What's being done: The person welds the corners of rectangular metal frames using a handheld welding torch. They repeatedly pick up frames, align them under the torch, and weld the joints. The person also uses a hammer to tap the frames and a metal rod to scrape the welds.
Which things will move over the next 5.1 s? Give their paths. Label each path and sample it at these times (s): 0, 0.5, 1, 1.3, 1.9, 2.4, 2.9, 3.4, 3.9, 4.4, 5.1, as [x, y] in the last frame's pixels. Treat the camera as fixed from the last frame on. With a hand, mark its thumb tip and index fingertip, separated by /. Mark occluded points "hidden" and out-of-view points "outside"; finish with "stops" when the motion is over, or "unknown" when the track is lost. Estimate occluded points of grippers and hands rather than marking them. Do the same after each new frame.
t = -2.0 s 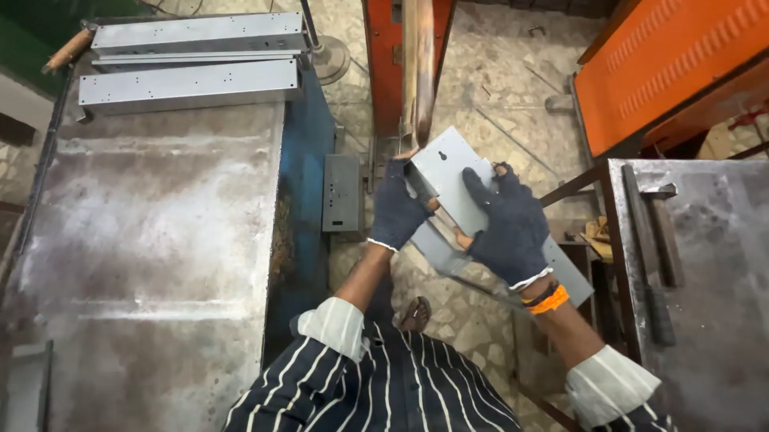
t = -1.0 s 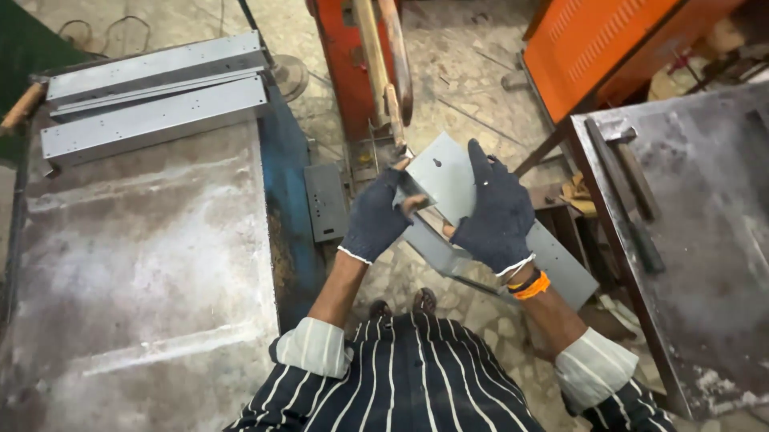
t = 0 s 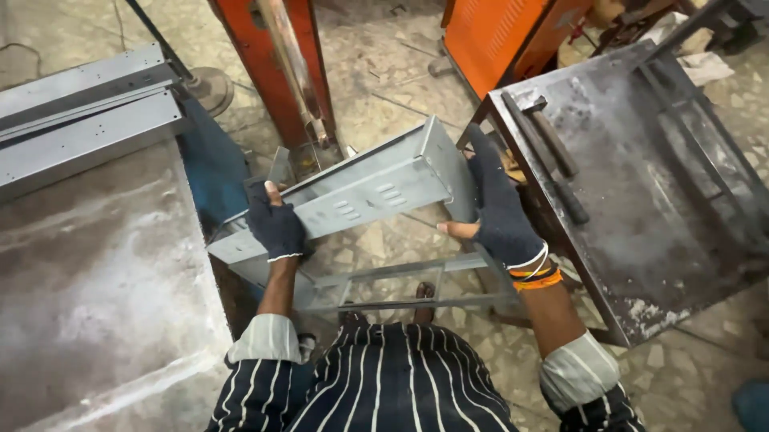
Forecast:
grey rectangular metal frame: [361, 222] [303, 202] [313, 201] [317, 208] [337, 259] [318, 223] [304, 195] [301, 180] [303, 174] [305, 183] [300, 182]
small flat metal strip: [280, 167] [357, 170] [317, 114] [65, 158] [309, 188] [287, 156] [284, 123] [282, 101] [278, 103] [304, 148] [353, 103]
left hand: [267, 182]/[276, 192] [375, 179]/[365, 176] [310, 152]/[305, 123] [42, 195]/[55, 187] [292, 200]/[308, 215] [271, 166]/[287, 186] [264, 133]/[281, 154] [261, 106]/[279, 130] [258, 112]/[277, 135] [283, 150]/[283, 164] [301, 137]/[282, 110]
right hand: [440, 229]/[473, 132] [377, 219]/[374, 195] [355, 206]/[367, 187] [375, 213]/[386, 198] [398, 231]/[392, 217] [369, 175]/[364, 147] [331, 184]/[349, 104] [326, 156]/[331, 90] [328, 158]/[331, 90] [340, 157]/[352, 133] [369, 109]/[362, 101]

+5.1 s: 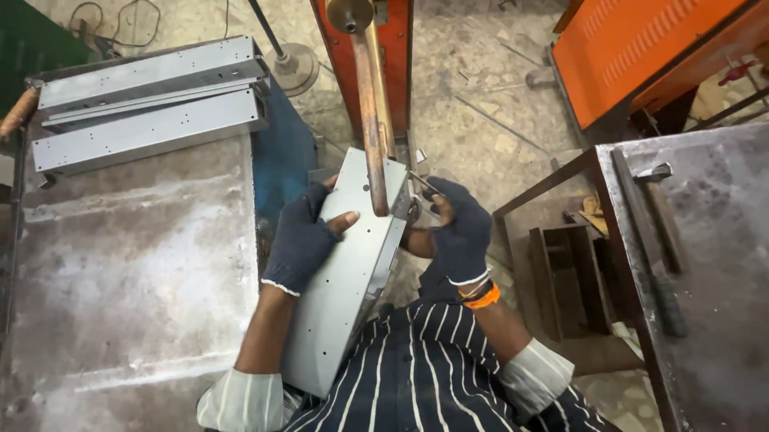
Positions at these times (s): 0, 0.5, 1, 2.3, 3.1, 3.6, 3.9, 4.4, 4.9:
grey rectangular metal frame: [345, 266] [348, 270] [346, 273] [333, 276] [340, 279] stops
small flat metal strip: [423, 184] [405, 169] hidden hidden [399, 216] stops
left hand: [356, 216]/[342, 178] [356, 218]/[340, 183] [357, 218]/[341, 182] [344, 222]/[337, 184] [347, 226]/[334, 196] [347, 225]/[327, 178] [347, 228]/[337, 185] stops
right hand: [440, 194]/[434, 182] [413, 173]/[410, 165] [409, 165]/[394, 162] [373, 222]/[397, 172] [400, 211]/[394, 176] [401, 190]/[397, 175] stops

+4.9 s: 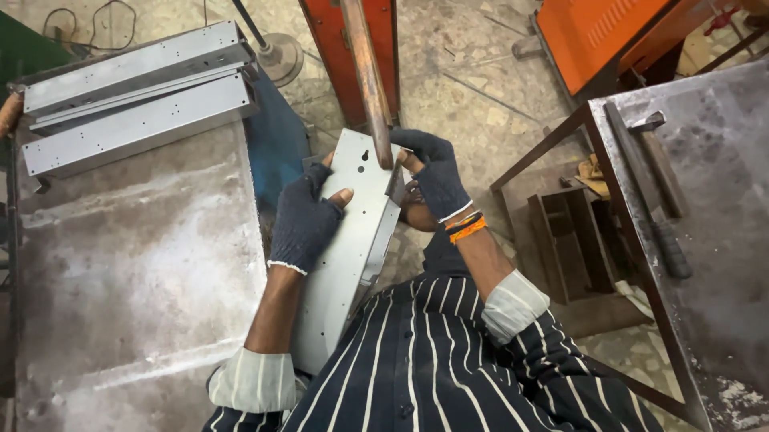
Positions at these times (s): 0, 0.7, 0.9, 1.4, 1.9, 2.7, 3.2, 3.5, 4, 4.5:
grey rectangular metal frame: [347, 246] [346, 244] [347, 246] [345, 240] [346, 236] [359, 235] [370, 245] [378, 239] [377, 238] [391, 241]
small flat metal strip: [394, 179] [395, 178] [396, 180] [394, 177] [399, 170] [517, 154] [566, 147] [619, 151] [630, 152] [630, 152]
hammer with wooden handle: [660, 164] [660, 164] [660, 164] [660, 164] [660, 164] [660, 164] [660, 164] [660, 164] [669, 145] [677, 134]
left hand: [348, 194]/[336, 154] [349, 193]/[336, 153] [348, 194]/[335, 155] [350, 192]/[337, 154] [351, 186]/[338, 146] [354, 174]/[336, 143] [350, 180]/[323, 153] [348, 182]/[317, 165] [340, 183]/[314, 172] [352, 188]/[328, 173]
right hand: [398, 153]/[394, 139] [369, 185]/[398, 140] [368, 188]/[396, 137] [370, 189]/[393, 139] [378, 183]/[398, 132] [402, 141]/[395, 119] [563, 159]/[557, 160] [619, 164]/[609, 165] [647, 142]/[646, 160] [662, 129]/[651, 148]

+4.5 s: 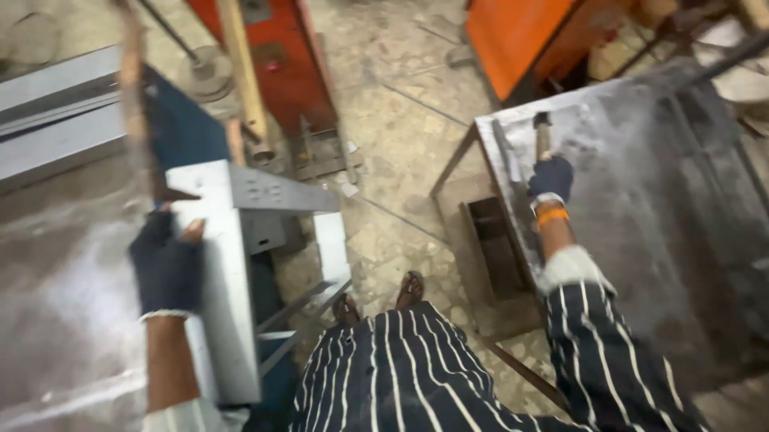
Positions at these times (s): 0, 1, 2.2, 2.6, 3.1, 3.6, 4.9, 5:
grey rectangular metal frame: [252, 276] [210, 284] [208, 292] [206, 294] [209, 292] [210, 293] [263, 333] [279, 326]
hammer with wooden handle: [544, 156] [246, 249] [272, 224] [268, 228] [272, 246] [275, 245] [462, 248] [495, 223]
left hand: [199, 226]/[176, 211] [191, 222]/[159, 190] [190, 229]/[153, 196] [188, 230]/[154, 198] [191, 227]/[139, 198] [191, 229]/[143, 203] [273, 271]/[262, 259] [294, 263]/[284, 253]
right hand: [542, 149]/[535, 166] [257, 221]/[258, 225] [265, 185]/[266, 200] [265, 185]/[264, 201] [260, 215]/[258, 224] [262, 212]/[259, 221] [451, 234]/[457, 217] [484, 220]/[487, 201]

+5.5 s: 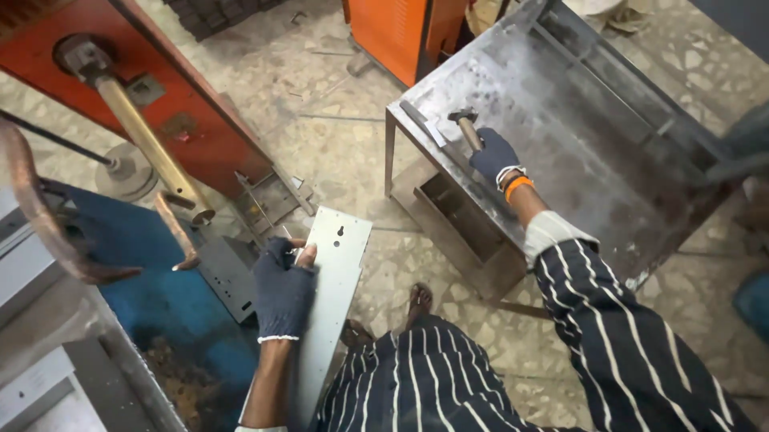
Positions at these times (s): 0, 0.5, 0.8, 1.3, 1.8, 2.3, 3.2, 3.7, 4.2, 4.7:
grey rectangular metal frame: [324, 310] [336, 306] [305, 333] [205, 398] [128, 389] [89, 374] [106, 362] [114, 358] [127, 390] [240, 383]
left hand: [311, 248]/[302, 248] [306, 240]/[302, 247] [269, 271]/[271, 279] [157, 346]/[164, 347] [78, 318]/[92, 320] [80, 295]/[84, 301] [70, 290]/[77, 299] [73, 289]/[86, 293] [40, 338]/[80, 333] [181, 376]/[200, 370]
right hand: [471, 155]/[476, 136] [417, 191]/[402, 161] [341, 253]/[324, 230] [233, 299]/[237, 293] [156, 345]/[140, 272] [175, 320]/[146, 273] [165, 306]/[140, 253] [161, 304]/[133, 250] [228, 298]/[195, 265] [318, 317]/[312, 307]

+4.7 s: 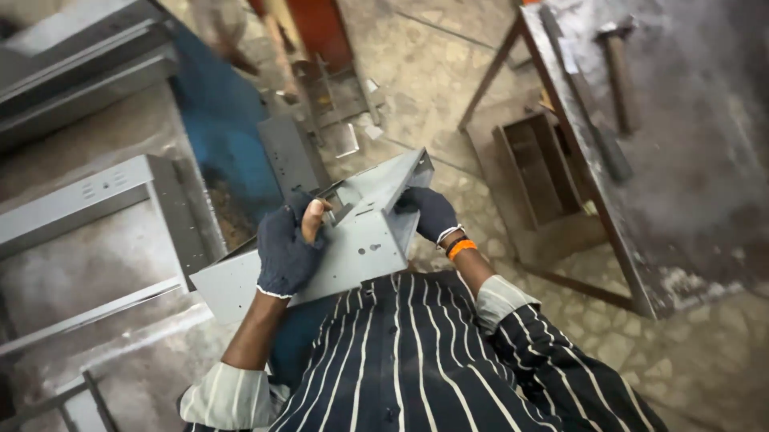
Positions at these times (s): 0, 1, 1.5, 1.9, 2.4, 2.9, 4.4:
grey rectangular metal frame: [336, 240] [620, 245] outside outside outside outside hidden
left hand: [320, 201]/[326, 206] [546, 87]/[560, 66] [645, 46]/outside [635, 86]/[629, 100] [647, 74]/[637, 90] [631, 71]/[623, 88] [292, 178]/[288, 174]
right hand: [404, 211]/[400, 200] [615, 289]/[638, 290] outside outside outside outside [361, 177]/[357, 172]

